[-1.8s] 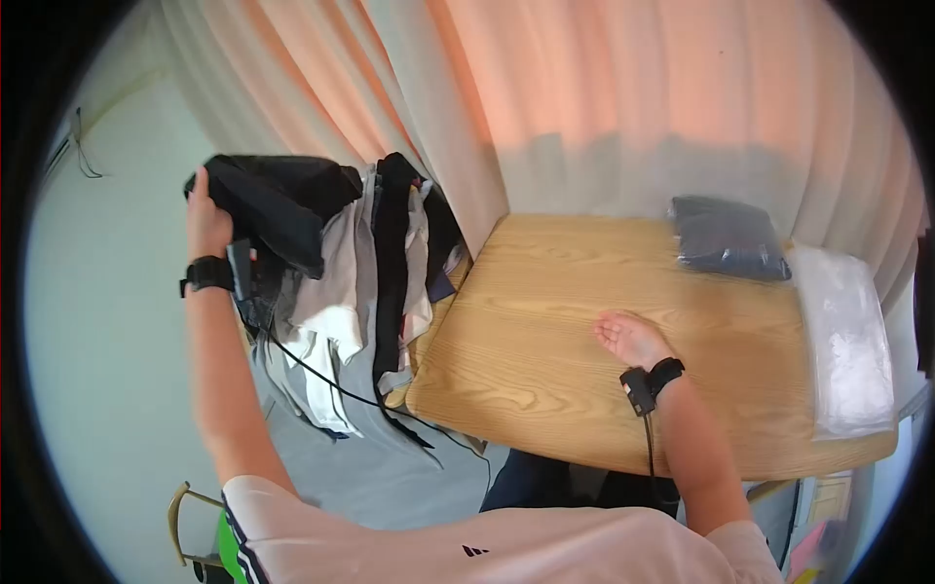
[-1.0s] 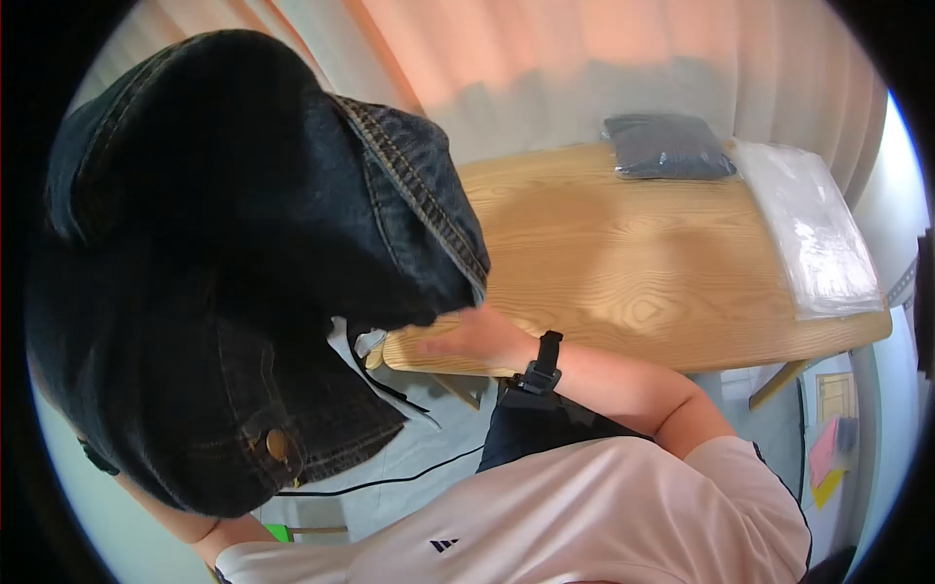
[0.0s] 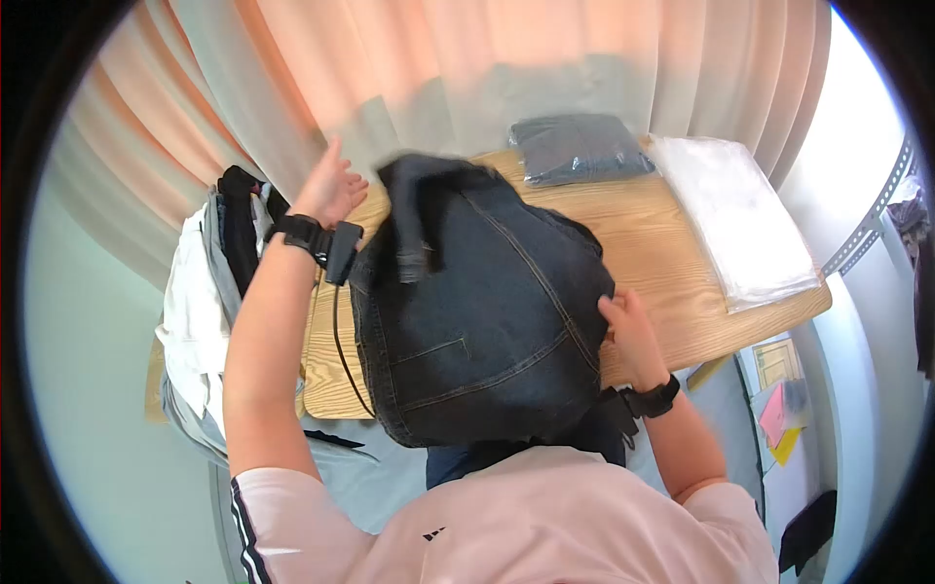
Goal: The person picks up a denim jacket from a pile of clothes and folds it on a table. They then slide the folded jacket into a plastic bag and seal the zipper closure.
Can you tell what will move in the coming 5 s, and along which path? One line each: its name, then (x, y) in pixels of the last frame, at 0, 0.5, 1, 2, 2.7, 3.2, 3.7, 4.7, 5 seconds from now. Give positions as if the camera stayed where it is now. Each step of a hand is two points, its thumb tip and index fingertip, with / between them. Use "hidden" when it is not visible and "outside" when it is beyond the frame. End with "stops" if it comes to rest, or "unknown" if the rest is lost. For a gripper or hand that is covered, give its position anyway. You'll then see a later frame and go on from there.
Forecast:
dark denim jacket: (479, 310) (481, 309) (490, 301) (446, 295) (453, 304) (478, 318) (475, 328) (466, 280) (453, 297)
left hand: (338, 133)/(354, 164) (356, 268)/(352, 259) (470, 265)/(477, 247) (413, 429)/(401, 388) (407, 407)/(401, 380) (421, 393)/(415, 362) (379, 426)/(380, 421) (354, 354)/(366, 344) (326, 381)/(338, 364)
right hand: (605, 299)/(603, 291) (592, 323)/(593, 308) (594, 322)/(598, 304) (498, 368)/(492, 327) (602, 261)/(586, 276) (623, 248)/(643, 235) (551, 435)/(548, 421) (493, 377)/(481, 380) (659, 335)/(653, 304)

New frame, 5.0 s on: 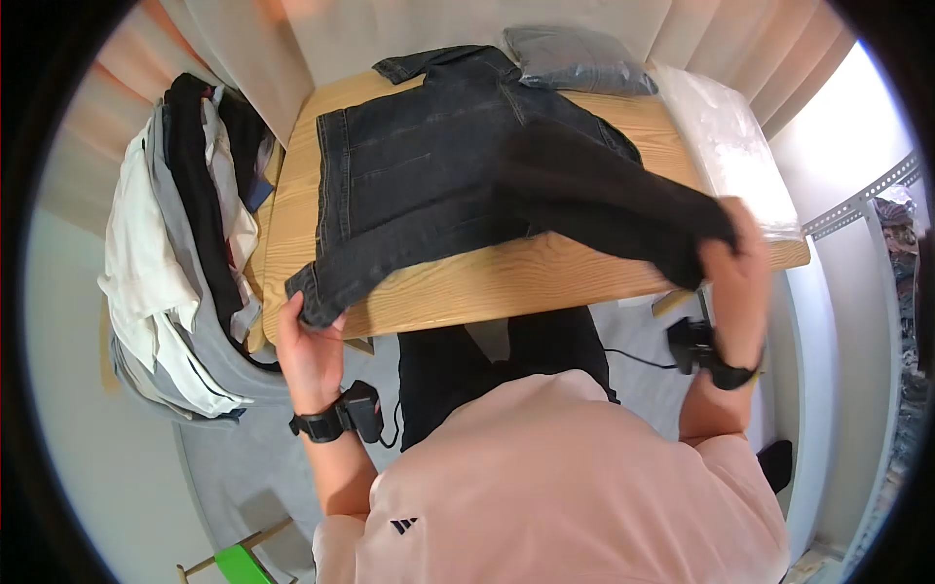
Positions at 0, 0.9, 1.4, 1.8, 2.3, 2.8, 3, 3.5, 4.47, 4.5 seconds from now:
dark denim jacket: (475, 175) (478, 240) (488, 236) (479, 243) (480, 247) (471, 197) (470, 191) stops
left hand: (292, 298)/(306, 275) (349, 376)/(350, 356) (355, 377)/(356, 357) (326, 382)/(313, 363) (346, 353)/(366, 329) (339, 274)/(352, 277) (337, 276)/(351, 278) (331, 270)/(349, 276) (322, 279)/(325, 296) (318, 274)/(322, 288)
right hand: (706, 245)/(703, 211) (609, 279)/(611, 295) (626, 322)/(625, 298) (620, 333)/(607, 318) (641, 340)/(631, 329) (603, 185)/(582, 190) (610, 208)/(605, 193) (610, 146)/(574, 132) (628, 215)/(631, 204) (629, 216)/(630, 201)

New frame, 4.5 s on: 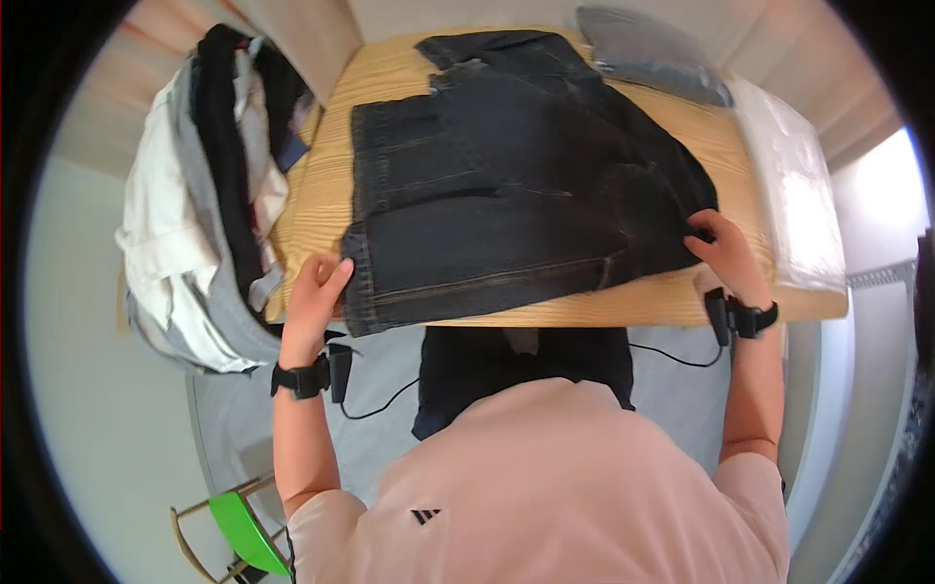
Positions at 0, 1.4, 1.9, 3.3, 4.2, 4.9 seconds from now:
dark denim jacket: (520, 182) (551, 178) (577, 187) (546, 200) (535, 191) (520, 196)
left hand: (345, 257)/(348, 271) (482, 61)/(499, 48) (488, 74)/(503, 61) (368, 305)/(384, 258) (363, 297)/(356, 235) (386, 117)/(376, 103)
right hand: (689, 241)/(692, 225) (695, 247)/(699, 233) (697, 252)/(704, 246) (696, 254)/(687, 211) (666, 290)/(663, 219) (534, 44)/(538, 32)

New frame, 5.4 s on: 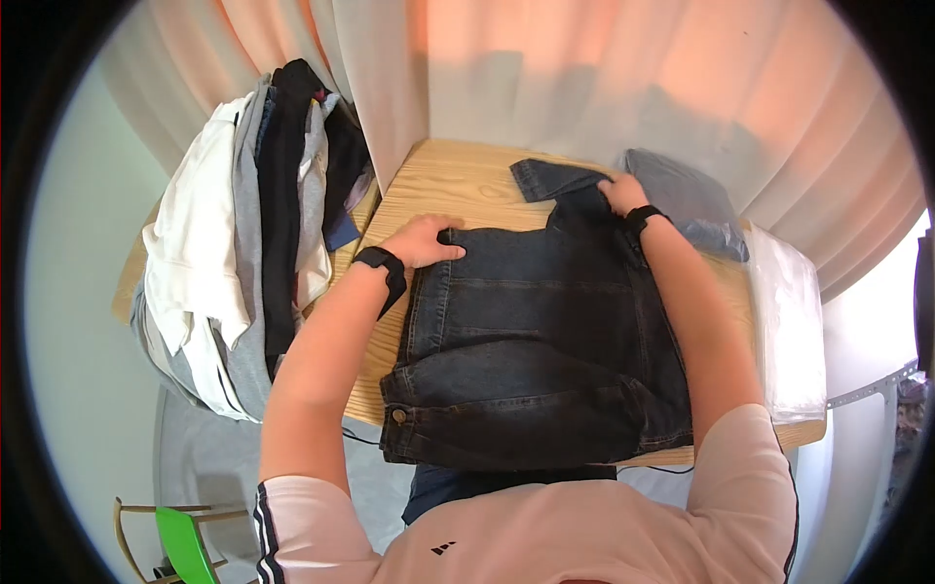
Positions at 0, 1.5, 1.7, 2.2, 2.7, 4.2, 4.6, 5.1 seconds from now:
dark denim jacket: (538, 328) (588, 387) (597, 380) (588, 368) (586, 372) (619, 378) (588, 372) (575, 366)
left hand: (456, 252)/(459, 225) (531, 381)/(565, 366) (570, 410)/(616, 383) (480, 481)/(499, 437) (467, 471)/(520, 439) (576, 517)/(577, 493) (482, 317)/(478, 300) (441, 284)/(441, 297)
right hand: (599, 184)/(609, 183) (687, 410)/(663, 367) (704, 327)/(693, 289) (688, 304)/(674, 288) (691, 320)/(691, 282) (696, 313)/(683, 305) (689, 307)/(677, 297) (686, 295)/(676, 293)

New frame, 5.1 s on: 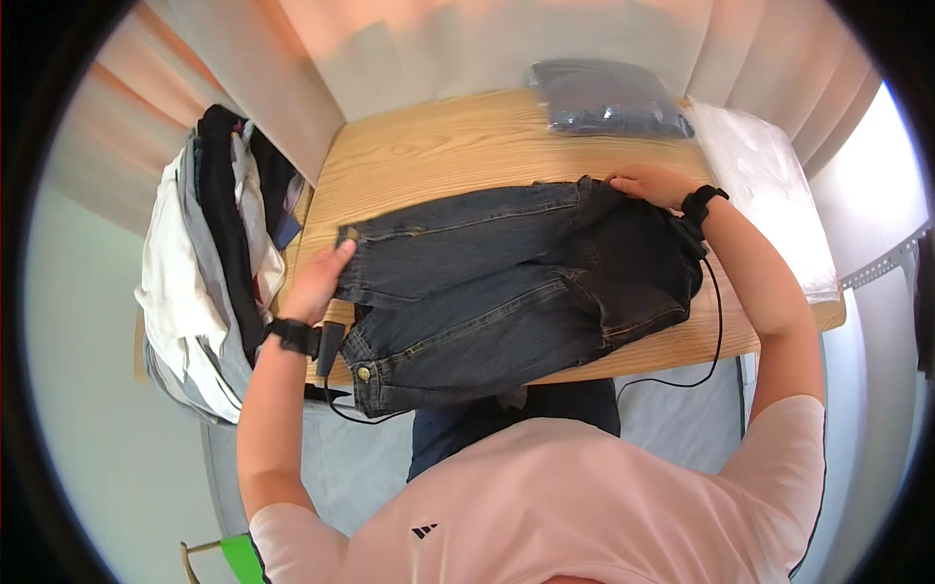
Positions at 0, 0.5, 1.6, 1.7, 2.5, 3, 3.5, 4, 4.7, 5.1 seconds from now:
dark denim jacket: (511, 286) (512, 292) (479, 301) (480, 300) (497, 296) (483, 301) (489, 296) (491, 288) (508, 289) (499, 297)
left hand: (349, 243)/(360, 255) (336, 262)/(338, 281) (350, 301)/(377, 303) (353, 309)/(377, 305) (362, 339)/(356, 332) (355, 323)/(349, 321) (363, 318)/(358, 320) (359, 305)/(356, 299) (382, 291)/(371, 310) (359, 291)/(373, 290)
right hand: (613, 184)/(609, 185) (587, 200)/(576, 167) (433, 350)/(430, 300) unknown

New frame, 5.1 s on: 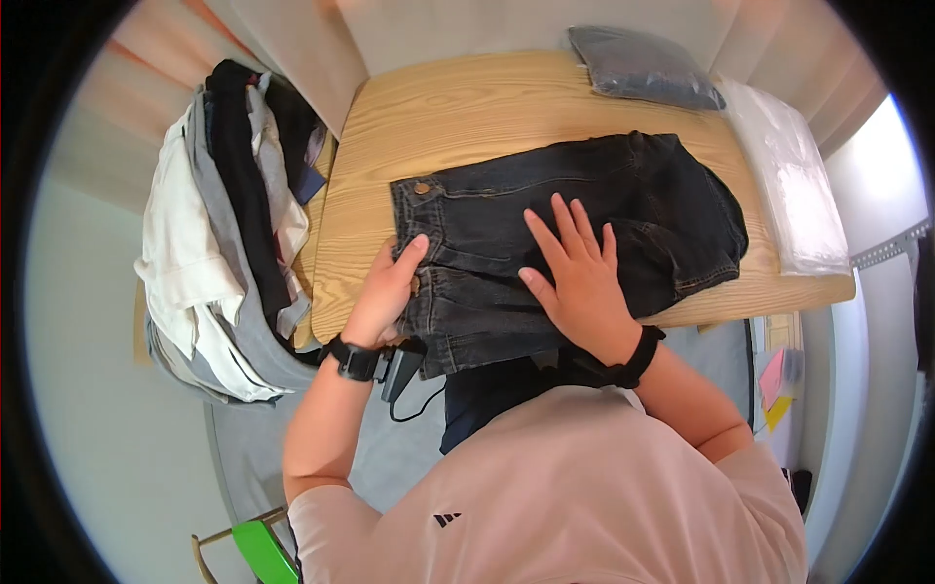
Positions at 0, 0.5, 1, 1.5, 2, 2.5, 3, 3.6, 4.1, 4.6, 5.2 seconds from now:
dark denim jacket: (562, 245) (530, 255) (608, 206) (606, 211) (606, 211) (598, 210) (600, 207) (625, 165) (592, 220) stops
left hand: (421, 233)/(428, 235) (395, 216)/(402, 207) (623, 108)/(616, 118) (627, 153)/(618, 147) (604, 275)/(610, 225) (588, 270)/(600, 222) (561, 145)/(545, 156) (584, 202)/(605, 146) (535, 308)/(568, 272) (494, 274)/(488, 230) (478, 274)/(486, 245)
right hand: (526, 275)/(534, 218) (502, 305)/(501, 252) (572, 265)/(553, 243) (604, 246)/(588, 230) (646, 300)/(629, 295) (628, 278)/(630, 235) (628, 279)/(633, 238) (646, 256)/(653, 200) (699, 222)/(682, 214) (658, 263)/(649, 258) (654, 268)/(636, 259)

